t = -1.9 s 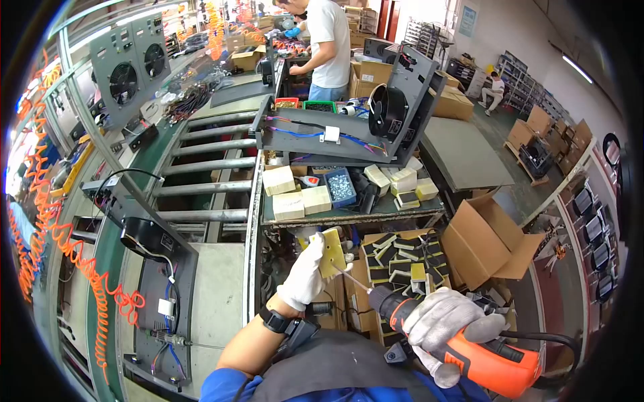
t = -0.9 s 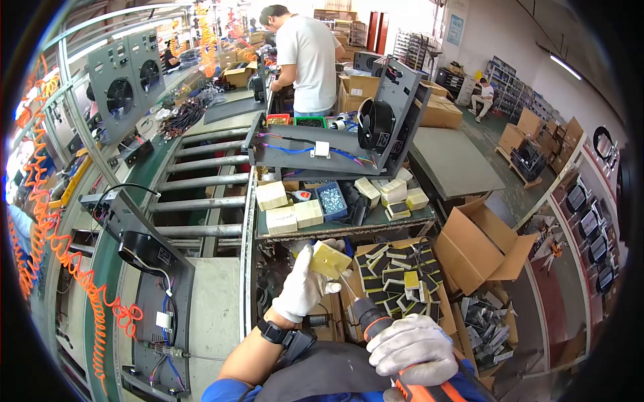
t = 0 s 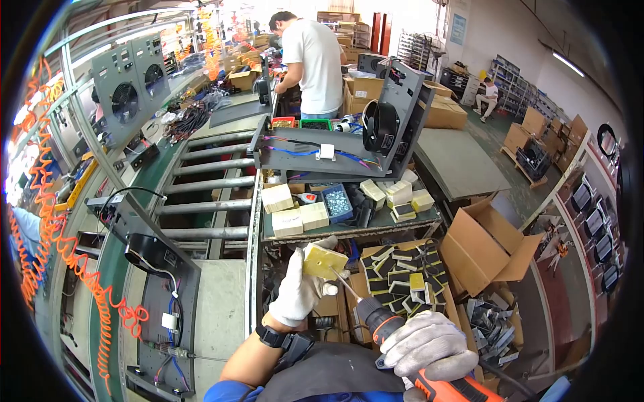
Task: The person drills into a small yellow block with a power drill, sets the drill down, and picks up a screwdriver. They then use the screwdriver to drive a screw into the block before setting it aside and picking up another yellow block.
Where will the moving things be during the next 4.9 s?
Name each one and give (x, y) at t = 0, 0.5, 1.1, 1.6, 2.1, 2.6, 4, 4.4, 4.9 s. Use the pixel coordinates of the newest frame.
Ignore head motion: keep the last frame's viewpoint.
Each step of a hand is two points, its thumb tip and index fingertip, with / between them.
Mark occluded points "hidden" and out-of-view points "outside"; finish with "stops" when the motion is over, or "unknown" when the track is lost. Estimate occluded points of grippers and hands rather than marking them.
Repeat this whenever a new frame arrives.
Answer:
orange and black power drill: (427, 370) (430, 365) (416, 369) (453, 359) (447, 366) (444, 366) (463, 356) (491, 324) (487, 312)
small yellow block with a black face: (324, 262) (325, 263) (325, 264) (329, 274) (329, 282) (345, 298) (319, 272) (287, 281) (297, 279)
left hand: (297, 248)/(332, 242) (298, 250)/(331, 243) (299, 247)/(336, 244) (308, 256)/(338, 256) (325, 294)/(350, 292) (353, 326)/(360, 301) (331, 291)/(336, 288) (259, 267)/(303, 270) (309, 292)/(303, 271)
right hand: (395, 400)/(425, 368) outside/(433, 372) outside outside/(478, 372) outside/(488, 385) outside/(462, 375) (488, 352)/(459, 356) (506, 335)/(522, 269) (510, 318)/(502, 277)

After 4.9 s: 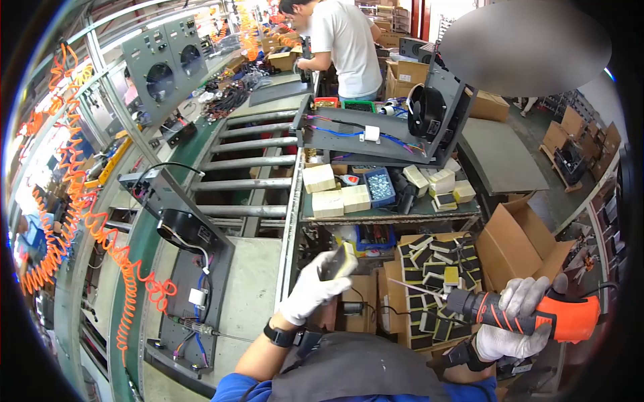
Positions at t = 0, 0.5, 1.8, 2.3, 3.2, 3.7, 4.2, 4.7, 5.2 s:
orange and black power drill: (527, 316) (495, 335) (460, 303) (274, 263) (223, 277) (223, 287) (218, 279) (220, 276) (213, 276)
small yellow block with a black face: (338, 263) (357, 279) (349, 290) (260, 298) stops
left hand: (350, 278)/(344, 255) (361, 294)/(351, 264) (350, 305)/(344, 277) (269, 304)/(250, 291) (263, 301)/(253, 294) (262, 300)/(251, 293) (263, 299)/(251, 293) (262, 307)/(253, 296) (259, 308)/(251, 298)
right hand: (547, 325)/(547, 280) (469, 355)/(550, 281) (434, 335)/(456, 254) (263, 275)/(272, 237) (227, 300)/(216, 268) (222, 311)/(217, 287) (211, 298)/(218, 281) (212, 292)/(220, 279) (212, 291)/(210, 270)

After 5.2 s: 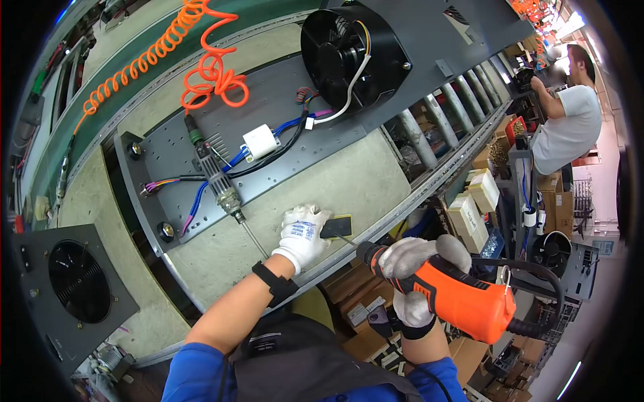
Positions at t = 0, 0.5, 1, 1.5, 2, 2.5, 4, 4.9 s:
orange and black power drill: (441, 287) (430, 284) (437, 284) (430, 282) (425, 289) (405, 279) (492, 393) hidden
small yellow block with a black face: (336, 227) (337, 227) (337, 226) (337, 226) (337, 226) (336, 227) (386, 255) (462, 353)
left hand: (326, 241)/(329, 219) (326, 242)/(329, 217) (330, 240)/(328, 218) (329, 235)/(329, 216) (330, 236)/(330, 217) (329, 243)/(328, 218) (372, 270)/(379, 241) (444, 367)/(472, 339)
right hand: (408, 300)/(426, 247) (395, 306)/(419, 249) (411, 299)/(411, 269) (394, 301)/(420, 250) (380, 302)/(411, 261) (361, 277)/(377, 251) (499, 399)/(515, 371) unknown

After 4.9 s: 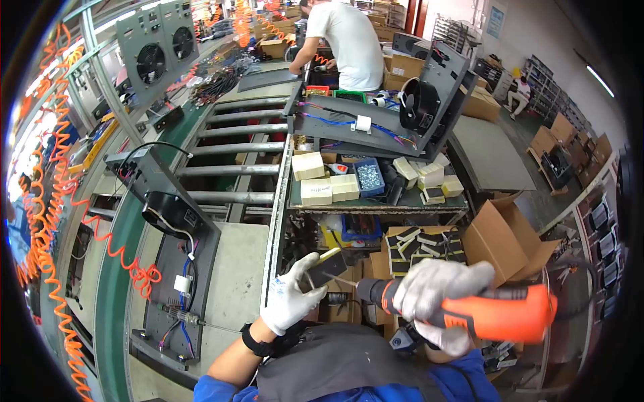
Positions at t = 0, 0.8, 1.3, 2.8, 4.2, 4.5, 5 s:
orange and black power drill: (463, 310) (482, 312) (443, 324) (466, 325) (516, 293) (533, 301) (531, 313)
small yellow block with a black face: (325, 268) (332, 264) (340, 273) (367, 269) (299, 240) (372, 238) (439, 186)
left hand: (326, 290)/(313, 255) (329, 286)/(320, 249) (336, 292)/(330, 259) (361, 289)/(358, 255) (299, 254)/(289, 227) (372, 246)/(369, 226) (435, 191)/(444, 188)
right hand: (437, 342)/(441, 320) (459, 359)/(527, 263) (391, 335)/(390, 315) (429, 340)/(438, 314) (525, 300)/(528, 257) (535, 309)/(540, 280) (536, 312)/(535, 303)

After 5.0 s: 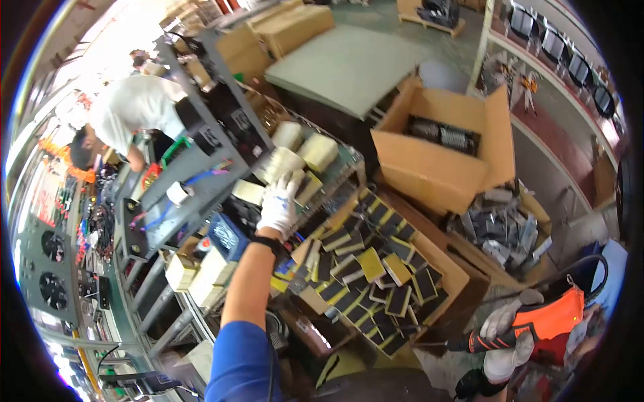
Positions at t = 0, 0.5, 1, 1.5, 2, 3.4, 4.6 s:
orange and black power drill: (523, 328) (523, 312) (496, 354) outside outside outside outside
small yellow block with a black face: hidden hidden (302, 247) (246, 377) outside outside outside
left hand: (290, 194)/(297, 180) (317, 245)/(302, 241) (298, 253)/(295, 251) (239, 382)/(245, 373) outside outside outside
right hand: (528, 335)/(531, 288) (531, 322)/(527, 277) (504, 358)/(485, 338) outside/(315, 385) unknown

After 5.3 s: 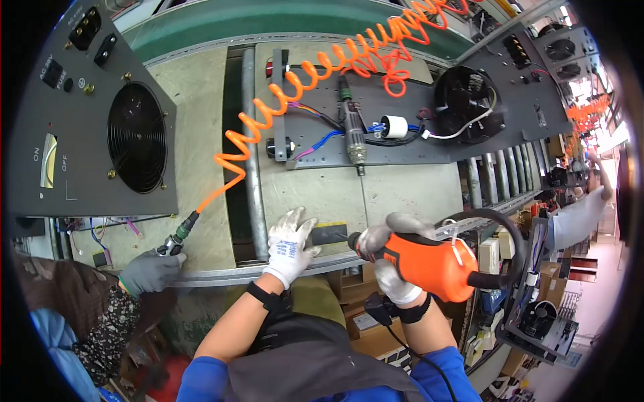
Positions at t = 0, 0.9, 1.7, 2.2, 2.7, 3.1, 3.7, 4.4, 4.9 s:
orange and black power drill: (415, 261) (400, 268) (410, 277) (394, 275) (380, 274) (380, 274) (396, 278) (452, 294) (396, 302)
right hand: (374, 259)/(389, 217) (346, 289)/(363, 247) (380, 302)/(396, 242) (358, 296)/(371, 249) (337, 286)/(352, 262) (352, 293)/(361, 257) (348, 276)/(353, 262) (411, 283)/(454, 251) (355, 296)/(366, 276)

